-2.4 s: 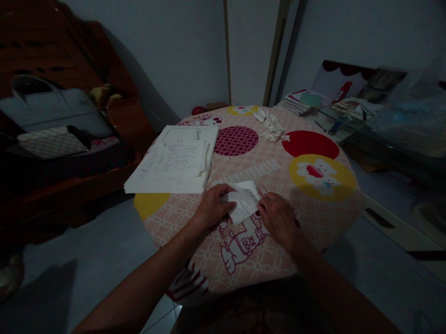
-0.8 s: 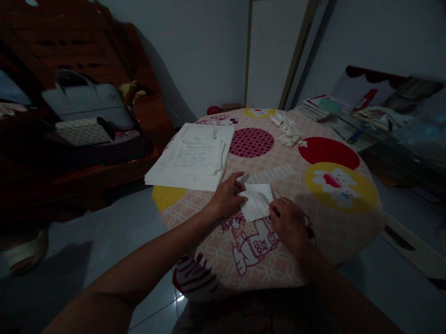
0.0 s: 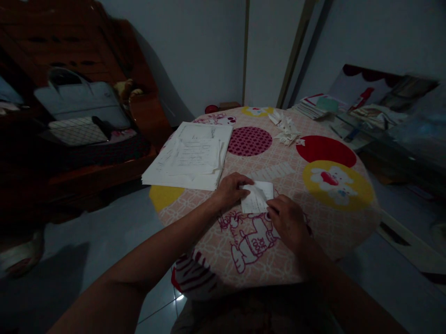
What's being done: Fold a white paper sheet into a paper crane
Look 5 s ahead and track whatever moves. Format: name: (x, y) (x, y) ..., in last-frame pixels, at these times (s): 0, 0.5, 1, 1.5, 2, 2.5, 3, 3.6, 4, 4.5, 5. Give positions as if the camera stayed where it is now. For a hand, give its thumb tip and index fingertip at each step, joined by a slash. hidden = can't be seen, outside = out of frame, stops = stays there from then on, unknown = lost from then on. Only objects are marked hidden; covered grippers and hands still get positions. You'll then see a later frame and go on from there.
folded white paper with writing: (256, 197) (259, 196) (280, 203) (287, 206) (284, 209) (299, 199) (299, 199) (297, 195) (298, 192) (293, 197) (291, 196)
left hand: (246, 193)/(253, 185) (247, 196)/(251, 191) (271, 213)/(262, 174) (284, 224)/(275, 197) (278, 211)/(264, 182) (283, 223)/(288, 210) (278, 225)/(285, 214) (279, 222)/(291, 205) (271, 223)/(292, 209) (276, 221)/(276, 213) (283, 225)/(282, 217)
right hand: (270, 208)/(266, 209) (274, 208)/(273, 203) (294, 214)/(295, 209) (295, 219)/(298, 212) (292, 221)/(293, 216) (297, 217)/(299, 208) (296, 219)/(300, 207) (295, 220)/(298, 212) (293, 216)/(297, 212) (303, 212)/(305, 209) (303, 214)/(306, 209)

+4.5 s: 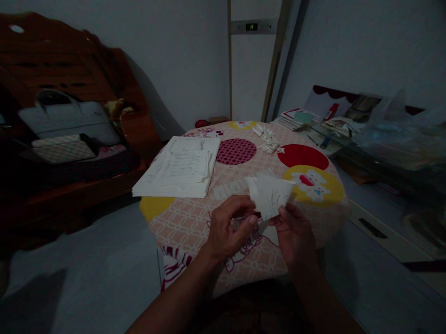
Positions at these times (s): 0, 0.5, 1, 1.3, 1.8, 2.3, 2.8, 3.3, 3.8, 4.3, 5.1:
folded white paper with writing: (270, 196) (268, 196) (272, 196) (272, 195) (264, 199) (245, 210) (247, 207) (244, 206) (246, 205) (249, 206) (249, 207)
left hand: (255, 217)/(256, 210) (262, 220)/(261, 214) (264, 216)/(259, 219) (265, 217)/(258, 216) (252, 213)/(246, 217) (234, 218)/(233, 204) (241, 226)/(248, 219) (238, 235)/(250, 222) (241, 234)/(253, 217) (246, 240)/(256, 219) (244, 239)/(258, 226)
right hand: (279, 209)/(282, 206) (280, 210)/(283, 207) (281, 211)/(287, 209) (281, 211)/(286, 209) (275, 215)/(278, 211) (255, 226)/(255, 227) (254, 224)/(258, 230) (247, 215)/(257, 219) (251, 210)/(250, 210) (256, 206)/(261, 209) (262, 205)/(262, 208)

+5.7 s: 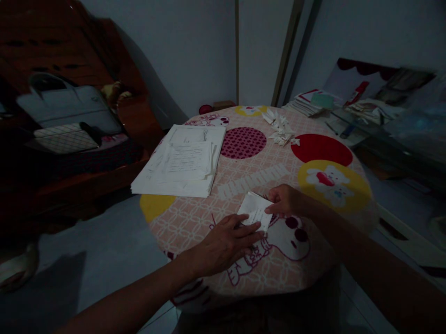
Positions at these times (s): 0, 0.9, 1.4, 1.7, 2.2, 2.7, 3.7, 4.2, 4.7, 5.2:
folded white paper with writing: (256, 211) (263, 208) (265, 210) (265, 211) (258, 199) (255, 200) (252, 202) (253, 207) (255, 208) (250, 219)
left hand: (251, 251)/(265, 238) (263, 212)/(258, 213) (264, 203)/(257, 210) (262, 198)/(255, 205) (253, 181)/(245, 190) (257, 195)/(253, 194) (242, 194)/(236, 198) (244, 190)/(242, 196) (250, 204)/(244, 209) (257, 195)/(245, 198)
right hand: (267, 212)/(274, 210) (262, 222)/(266, 232) (263, 223)/(260, 217) (263, 224)/(260, 218) (263, 209)/(260, 214) (261, 209)/(258, 212) (264, 209)/(268, 219) (266, 212)/(271, 222) (270, 205)/(276, 216) (270, 214)/(268, 212)

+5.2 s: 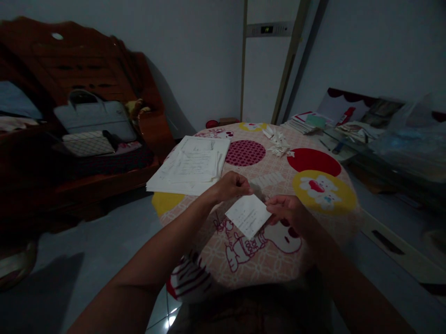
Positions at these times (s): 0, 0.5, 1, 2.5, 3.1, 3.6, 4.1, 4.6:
folded white paper with writing: (249, 214) (261, 200) (255, 203) stops
left hand: (255, 193)/(245, 196) (251, 213)/(254, 211) (246, 215)/(253, 211) (247, 215)/(251, 210) (251, 215)/(252, 212) (253, 212)/(253, 214) (250, 209)/(250, 212) (250, 207)/(248, 212)
right hand: (266, 209)/(265, 210) (266, 208)/(267, 210) (273, 204)/(274, 208) (262, 211)/(260, 216) (260, 216)/(258, 215) (259, 207)/(259, 212) (266, 207)/(265, 209) (267, 204)/(268, 207)

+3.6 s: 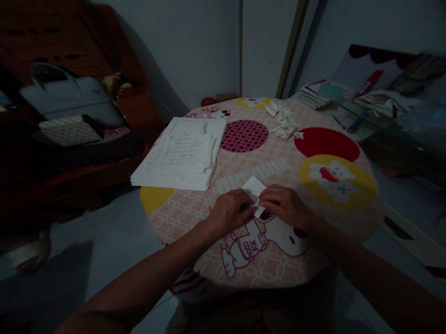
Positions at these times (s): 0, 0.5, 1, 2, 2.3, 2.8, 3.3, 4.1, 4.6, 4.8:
left hand: (253, 209)/(253, 210) (250, 205)/(250, 208) (249, 201)/(248, 207) (246, 203)/(246, 207) (247, 204)/(245, 207) (244, 204)/(248, 195) (250, 216)/(260, 206) stops
right hand: (260, 203)/(260, 208) (268, 201)/(267, 203) (269, 198)/(270, 201) (271, 197)/(273, 201) (271, 198)/(273, 202) (272, 197)/(273, 200) (279, 189)/(275, 189) (274, 195)/(274, 199) (272, 197)/(274, 200) (269, 196)/(271, 200)

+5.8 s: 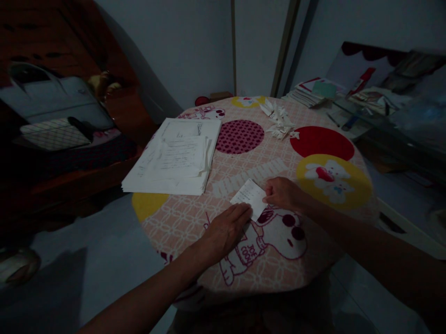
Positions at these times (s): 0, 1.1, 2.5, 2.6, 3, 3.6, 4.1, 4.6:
folded white paper with writing: (251, 198) (254, 200) (263, 207) stops
left hand: (243, 225)/(253, 212) (250, 228)/(253, 212) (261, 231)/(262, 213) (261, 231)/(262, 212) (261, 229)/(262, 212) (263, 230)/(263, 211) (257, 218)/(262, 214) (253, 220)/(261, 213)
right hand: (267, 200)/(270, 199) (251, 186)/(251, 184) (280, 219)/(269, 211) (280, 217)/(269, 211) (277, 216)/(272, 215) (278, 214)/(275, 217) (277, 210)/(275, 215) (277, 208)/(275, 215)

